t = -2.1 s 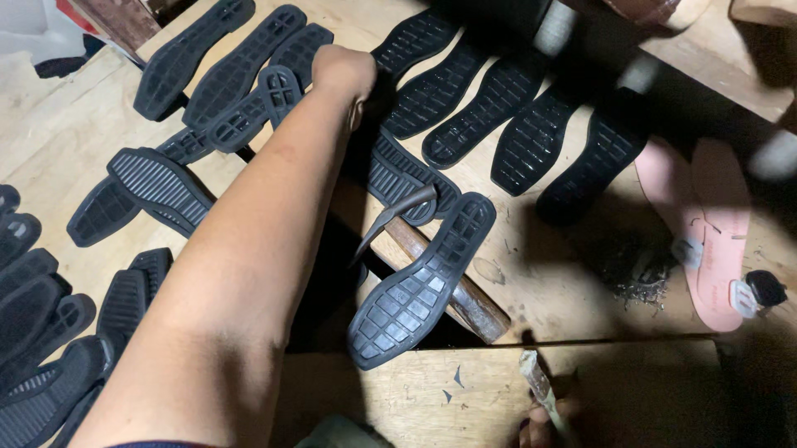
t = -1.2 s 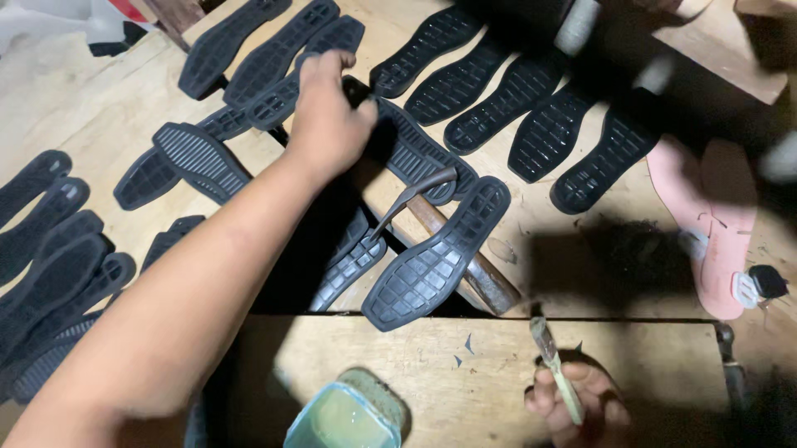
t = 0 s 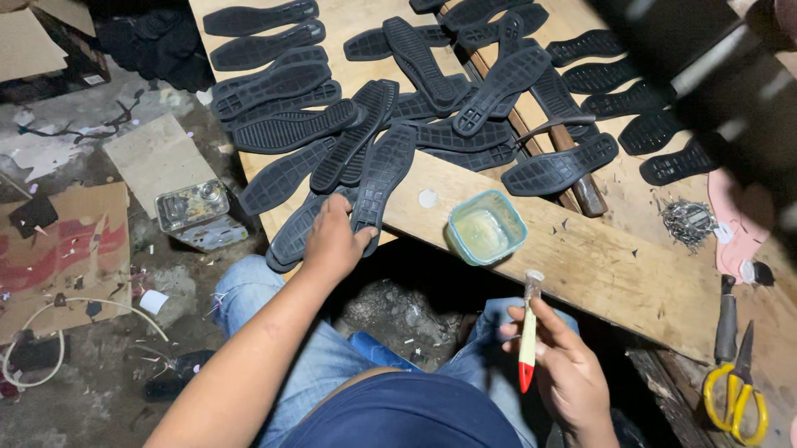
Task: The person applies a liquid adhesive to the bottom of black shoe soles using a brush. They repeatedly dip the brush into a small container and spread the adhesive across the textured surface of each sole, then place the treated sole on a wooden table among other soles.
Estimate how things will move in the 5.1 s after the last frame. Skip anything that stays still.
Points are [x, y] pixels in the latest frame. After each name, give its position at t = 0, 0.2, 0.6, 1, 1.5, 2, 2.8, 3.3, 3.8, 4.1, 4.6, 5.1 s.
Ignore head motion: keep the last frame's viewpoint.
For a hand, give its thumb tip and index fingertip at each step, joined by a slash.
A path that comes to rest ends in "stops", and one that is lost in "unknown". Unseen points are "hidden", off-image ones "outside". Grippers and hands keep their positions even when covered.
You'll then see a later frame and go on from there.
red-tipped glue brush: [529, 331] [539, 324] [508, 297] [508, 268] [548, 219] [543, 279] [475, 267] [477, 260] [533, 233] [535, 235] [548, 251] [510, 308]
black rubber shoe sole: [384, 184] [381, 183] [309, 241] [281, 354] [354, 298] [412, 231] [401, 249] [403, 250] [398, 239] [403, 241] [358, 299] [395, 300]
teal plastic glue container: [487, 228] [487, 228] [487, 228] [487, 228] [474, 213] [469, 227] [468, 242] [467, 241] [478, 230] [487, 227] stops
left hand: [376, 235]/[347, 208] [377, 249]/[343, 216] [282, 246]/[265, 220] [258, 278]/[286, 261] [363, 270]/[388, 247] [427, 265]/[425, 203] [434, 281]/[423, 222] [436, 281]/[424, 224] [436, 264]/[418, 228] [421, 241]/[420, 226] [351, 249]/[407, 243] [357, 293]/[430, 227]
right hand: [535, 347]/[530, 301] [525, 332]/[541, 297] [502, 304]/[497, 286] [502, 269]/[493, 262] [545, 212]/[530, 222] [540, 274]/[516, 275] [465, 269]/[476, 264] [472, 258]/[467, 261] [552, 235]/[536, 235] [553, 235]/[538, 233] [568, 250]/[549, 245] [487, 318]/[487, 297]

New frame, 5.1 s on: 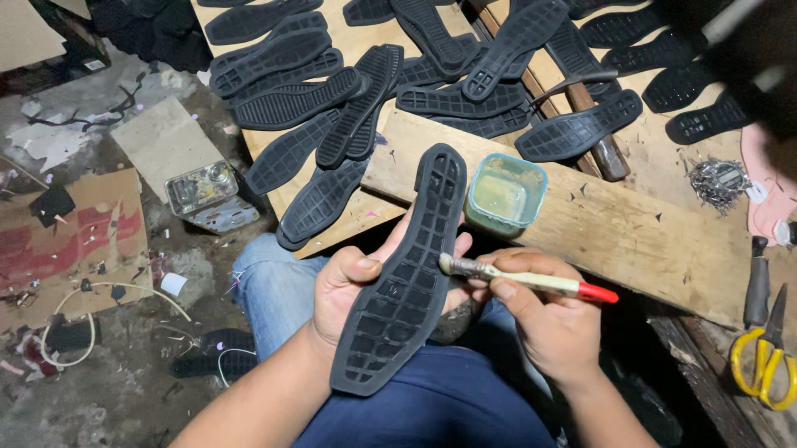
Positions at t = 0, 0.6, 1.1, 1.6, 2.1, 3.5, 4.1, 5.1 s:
red-tipped glue brush: [528, 279] [522, 331] [541, 327] [549, 336] [516, 318] [505, 367] [515, 188] [508, 261]
black rubber shoe sole: [408, 274] [395, 264] [413, 263] [409, 258] [413, 245] [394, 199] [371, 241] [430, 212]
left hand: [369, 268]/[442, 198] [370, 223]/[428, 196] [363, 260]/[450, 209] [362, 262]/[431, 193] [376, 262]/[429, 180] [360, 210]/[368, 128] [321, 219]/[376, 176] [397, 200]/[412, 147]
right hand: [504, 290]/[504, 268] [494, 341]/[493, 321] [512, 331]/[504, 315] [514, 320]/[515, 305] [491, 317]/[491, 297] [467, 353]/[478, 334] [503, 198]/[509, 184] [498, 269]/[499, 250]

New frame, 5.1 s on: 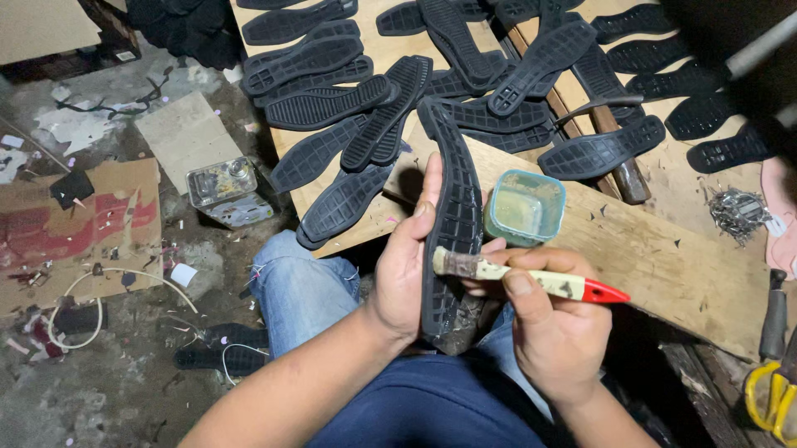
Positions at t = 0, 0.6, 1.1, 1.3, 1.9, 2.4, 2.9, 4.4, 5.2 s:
red-tipped glue brush: [529, 276] [517, 305] [523, 347] [515, 352] [532, 263] [488, 338] [546, 245] [550, 195] [552, 235]
black rubber shoe sole: [453, 221] [450, 221] [443, 216] [441, 211] [439, 222] [432, 219] [452, 244] [350, 268] [427, 282]
left hand: [423, 208]/[439, 157] [423, 205]/[439, 159] [410, 193]/[438, 151] [405, 188]/[439, 141] [376, 235]/[434, 166] [364, 218]/[407, 158] [365, 212]/[463, 186] [326, 201]/[382, 173] [424, 230]/[444, 190]
right hand: [519, 283]/[520, 264] [489, 318]/[490, 294] [488, 362]/[488, 332] [484, 376]/[483, 347] [505, 265]/[517, 239] [458, 335]/[470, 312] [519, 248]/[529, 224] [539, 203]/[546, 190] [529, 234]/[533, 215]

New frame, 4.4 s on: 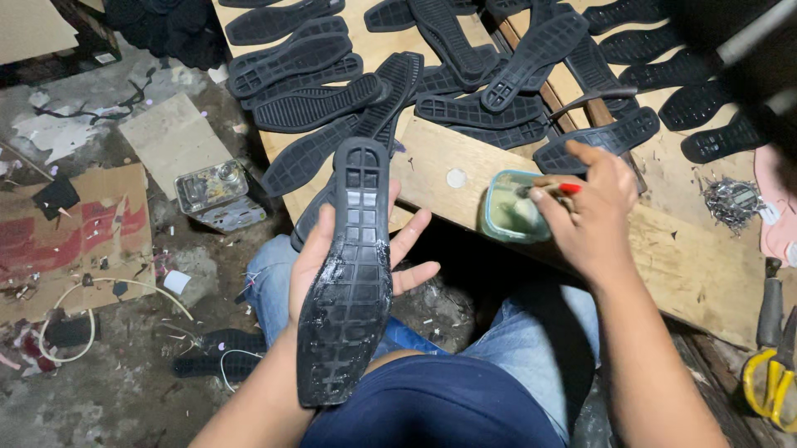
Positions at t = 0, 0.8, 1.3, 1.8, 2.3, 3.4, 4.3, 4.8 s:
red-tipped glue brush: [548, 190] [553, 235] [520, 306] [540, 270] [545, 260] [522, 198] [554, 261] [536, 294]
black rubber shoe sole: [350, 274] [428, 285] [418, 280] [421, 292] [416, 307] [358, 316] [373, 332] [370, 316]
left hand: [322, 207]/[378, 175] [424, 233]/[442, 190] [416, 226]/[442, 178] [422, 237]/[455, 200] [409, 255]/[453, 217] [347, 256]/[409, 232] [374, 295]/[435, 252] [364, 272]/[423, 244]
right hand: [537, 199]/[543, 186] [530, 234]/[534, 214] [491, 303]/[496, 282] [512, 271]/[521, 251] [521, 252]/[531, 233] [518, 208]/[519, 190] [531, 273]/[539, 256] [517, 298]/[521, 282]

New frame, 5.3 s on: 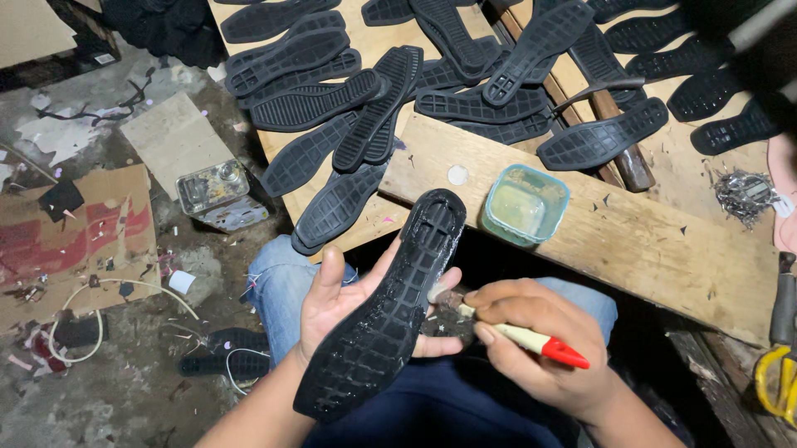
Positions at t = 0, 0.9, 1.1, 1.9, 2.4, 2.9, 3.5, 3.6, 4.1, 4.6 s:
red-tipped glue brush: [523, 336] [516, 326] [498, 343] [496, 373] [537, 246] [491, 266] [441, 330] [448, 335] [416, 361] [458, 309]
black rubber shoe sole: [386, 306] [395, 300] [391, 304] [387, 281] [396, 305] [403, 289] [410, 209] [408, 214] [403, 223] [416, 234]
left hand: [328, 248]/[428, 228] [329, 242]/[435, 226] [338, 242]/[431, 225] [324, 220]/[414, 205] [352, 242]/[445, 226] [357, 217]/[437, 211] [345, 155]/[415, 128] [344, 158]/[414, 134] [338, 168]/[412, 136] [347, 177]/[430, 156]
right hand: [486, 324]/[490, 306] [487, 330]/[491, 313] [481, 341]/[486, 323] [464, 369]/[466, 349] [511, 245]/[517, 233] [473, 268]/[478, 255] [433, 339]/[428, 318] [430, 329]/[434, 316] [413, 363]/[409, 348] [441, 320]/[431, 296]

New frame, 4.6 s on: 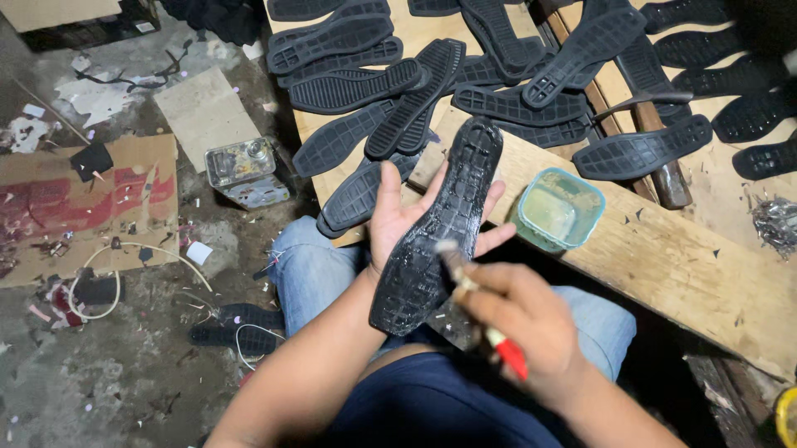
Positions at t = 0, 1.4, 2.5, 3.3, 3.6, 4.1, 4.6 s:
red-tipped glue brush: [481, 309] [662, 241] [608, 226] [551, 270] [531, 290] [546, 267] [586, 269]
black rubber shoe sole: [441, 230] [401, 311] [388, 304] [404, 315] [398, 313] [395, 317] [375, 300]
left hand: [379, 165]/[464, 152] [353, 223]/[470, 242] [384, 238]/[436, 219] [417, 259]/[457, 235] [411, 258]/[447, 232] [408, 258]/[444, 235] [367, 241]/[426, 220]
right hand: [461, 318]/[455, 292] [631, 232]/[647, 216] [595, 224]/[602, 227] [527, 266]/[552, 250] [515, 283]/[538, 273] [532, 271]/[546, 261] [563, 275]/[571, 259]

